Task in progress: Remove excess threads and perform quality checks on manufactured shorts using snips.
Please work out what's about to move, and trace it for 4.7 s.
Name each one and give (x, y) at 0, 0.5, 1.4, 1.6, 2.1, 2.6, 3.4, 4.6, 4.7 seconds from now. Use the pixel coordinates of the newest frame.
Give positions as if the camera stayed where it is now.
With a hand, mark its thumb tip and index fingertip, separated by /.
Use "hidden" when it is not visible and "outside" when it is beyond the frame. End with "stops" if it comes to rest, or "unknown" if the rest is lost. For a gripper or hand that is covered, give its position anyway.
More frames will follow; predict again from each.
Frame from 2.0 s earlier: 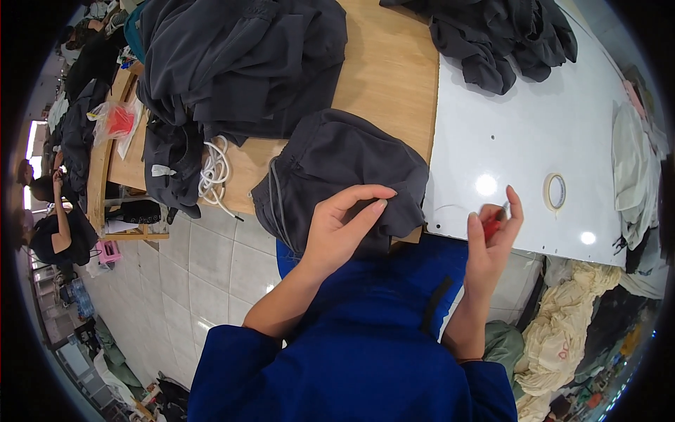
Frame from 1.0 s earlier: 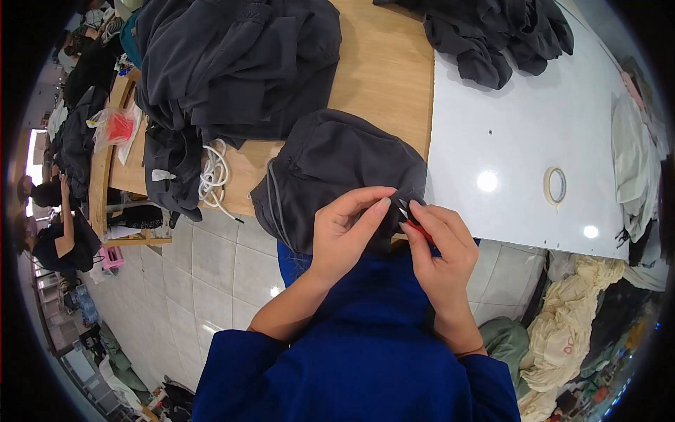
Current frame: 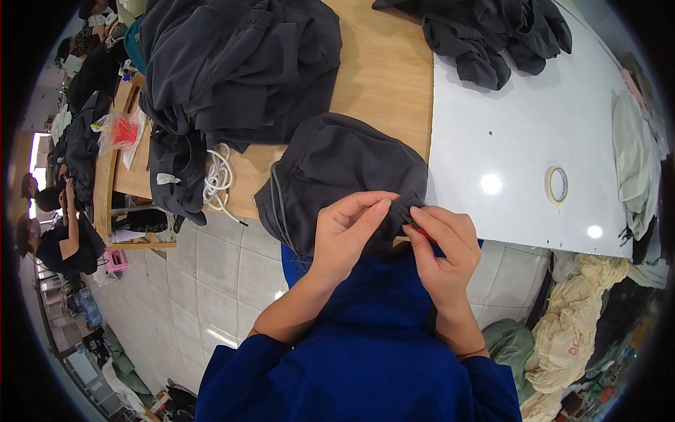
dark grey drawstring shorts: (342, 180) (342, 181) (343, 182) (345, 181) (350, 183) (345, 180) (316, 180) (337, 174) (338, 175)
red thread snips: (418, 226) (422, 226) (424, 225) (448, 229) (436, 221) (450, 217) (432, 226) (459, 221) (468, 216)
left hand: (382, 206)/(392, 193) (380, 208)/(391, 195) (385, 209)/(394, 197) (388, 211)/(398, 202) (385, 211)/(393, 203) (399, 221)/(399, 214) (361, 193)/(375, 179) (379, 222)/(377, 214) (371, 218)/(373, 215)
right hand: (411, 228)/(417, 212) (413, 227)/(420, 212) (414, 225)/(423, 210) (412, 224)/(423, 204) (405, 212)/(412, 200) (426, 194)/(427, 196) (407, 218)/(395, 196) (437, 205)/(432, 206) (445, 201)/(438, 204)

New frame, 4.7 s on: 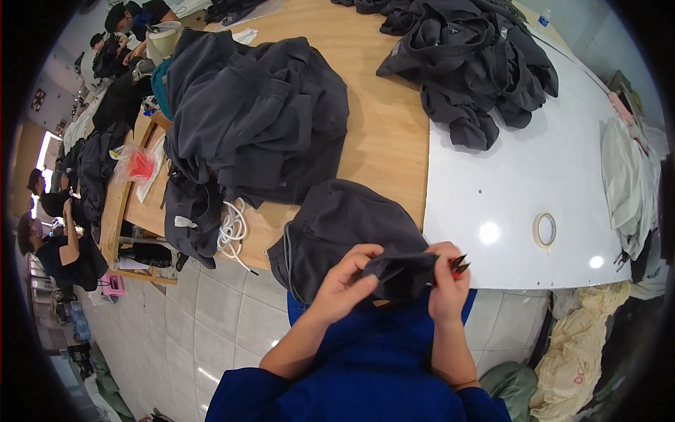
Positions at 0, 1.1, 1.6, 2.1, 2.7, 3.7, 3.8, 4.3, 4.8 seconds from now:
red thread snips: (458, 268) (436, 319) (429, 282) (435, 283) (439, 288) (422, 288) stops
left hand: (373, 273)/(375, 270) (371, 264)/(386, 264) (376, 271)/(373, 267) (385, 278)/(380, 272) (383, 272)/(382, 257) (384, 278)/(385, 254) (386, 279)/(387, 253) (386, 279)/(386, 254) (388, 285)/(387, 259)
right hand: (437, 257)/(432, 259) (401, 304)/(406, 293) (413, 293)/(426, 268) (410, 295)/(411, 280) (412, 294)/(425, 268) (414, 291)/(424, 276) (414, 292)/(424, 277) (422, 292)/(432, 278) (418, 294)/(426, 282)

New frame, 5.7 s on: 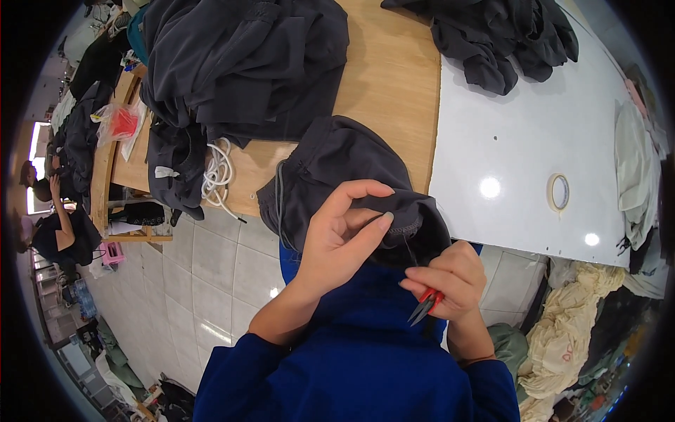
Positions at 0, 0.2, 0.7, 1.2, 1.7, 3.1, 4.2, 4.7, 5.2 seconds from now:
dark grey drawstring shorts: (342, 177) (342, 177) (342, 181) (342, 181) (339, 179) (349, 191) (338, 182) stops
red thread snips: (426, 304) (462, 250) (440, 247) (442, 249) (458, 261) (445, 262) (433, 240) (427, 244) (421, 243)
left hand: (386, 223)/(386, 191) (386, 224)/(386, 191) (393, 230)/(392, 195) (392, 229)/(392, 195) (391, 218)/(385, 179) (365, 201)/(369, 170) (386, 228)/(372, 170) (391, 229)/(378, 175) (391, 228)/(380, 174)
right hand: (403, 277)/(419, 263) (426, 263)/(450, 233) (420, 250)/(429, 230) (425, 252)/(434, 238) (416, 250)/(439, 231) (413, 241)/(417, 238) (411, 247)/(433, 219) (401, 255)/(425, 221) (404, 254)/(416, 226)

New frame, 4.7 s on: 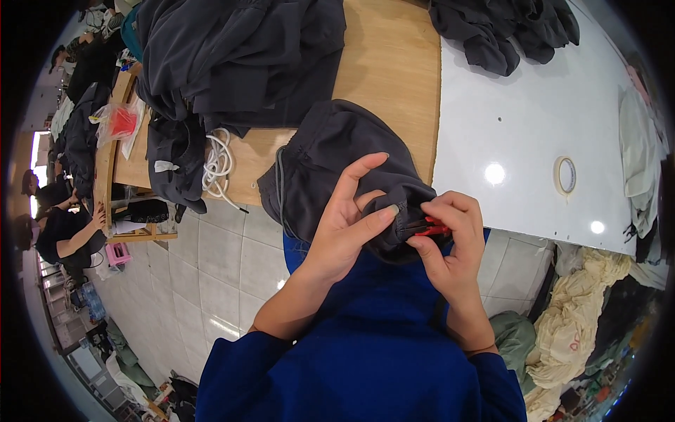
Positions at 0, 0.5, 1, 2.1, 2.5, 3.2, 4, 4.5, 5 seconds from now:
dark grey drawstring shorts: (337, 167) (338, 166) (347, 174) (343, 174) (346, 174) (347, 180) (355, 177) stops
red thread snips: (432, 226) (426, 225) (447, 238) (463, 230) (500, 230) (434, 226) (486, 205) (419, 249) (412, 251)
left hand: (395, 211)/(379, 156) (395, 210)/(381, 155) (380, 196)/(363, 147) (335, 184)/(333, 154) (352, 214)/(368, 204) (344, 216)/(349, 189) (325, 208)/(320, 169) (317, 194)/(310, 153) (348, 221)/(345, 174)
right hand: (406, 238)/(429, 202) (409, 237)/(420, 207) (406, 238)/(424, 210) (431, 219)/(432, 220) (466, 203)/(466, 208) (408, 218)/(415, 185) (464, 189)/(467, 166) (407, 238)/(404, 238) (397, 238)/(401, 205)

